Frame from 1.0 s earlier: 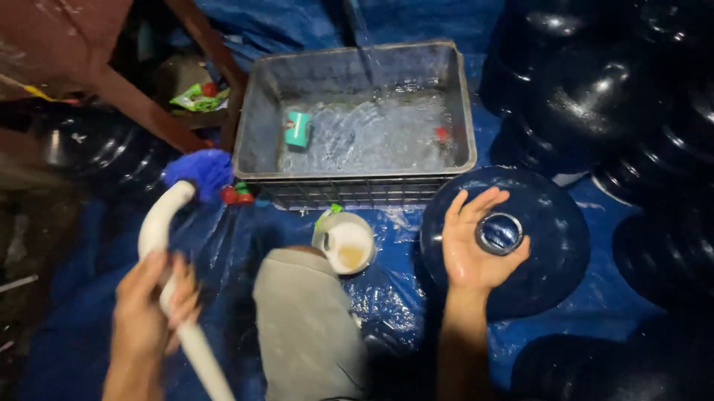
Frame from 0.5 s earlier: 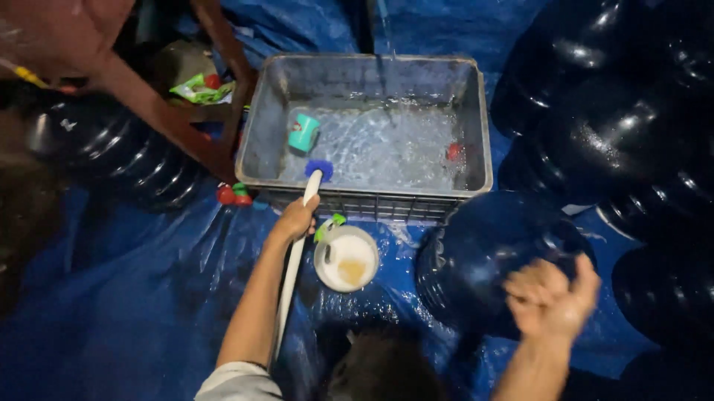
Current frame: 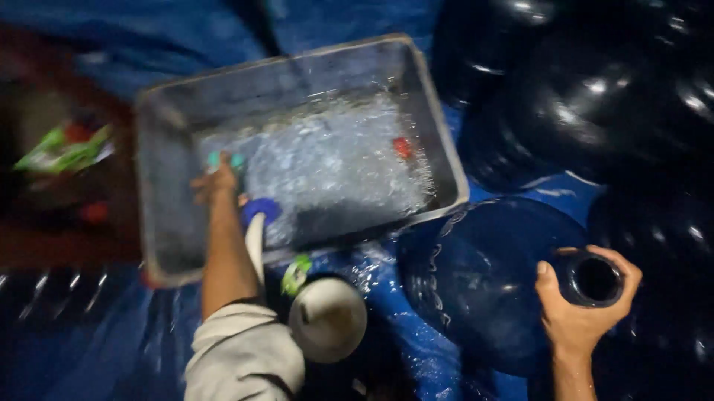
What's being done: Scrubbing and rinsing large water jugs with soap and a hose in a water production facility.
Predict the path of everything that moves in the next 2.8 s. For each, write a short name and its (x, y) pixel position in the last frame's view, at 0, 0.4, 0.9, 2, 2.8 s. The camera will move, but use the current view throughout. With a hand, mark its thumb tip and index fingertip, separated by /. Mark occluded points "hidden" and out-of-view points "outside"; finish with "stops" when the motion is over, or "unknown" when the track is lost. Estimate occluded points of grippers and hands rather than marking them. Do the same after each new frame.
teal plastic cup: (225, 163) (281, 167) (418, 155) (386, 144) (616, 163)
large dark blue water jug: (508, 284) (540, 294) (562, 295) (658, 313) (624, 307)
left hand: (227, 152)/(209, 175) (271, 171)/(251, 165) (404, 172)/(409, 156) (368, 147)/(351, 130) (576, 177)/(581, 140)
right hand: (544, 266)/(603, 253) (545, 288)/(597, 275) (546, 260)/(585, 252) (673, 284)/(712, 269) (596, 258)/(635, 236)

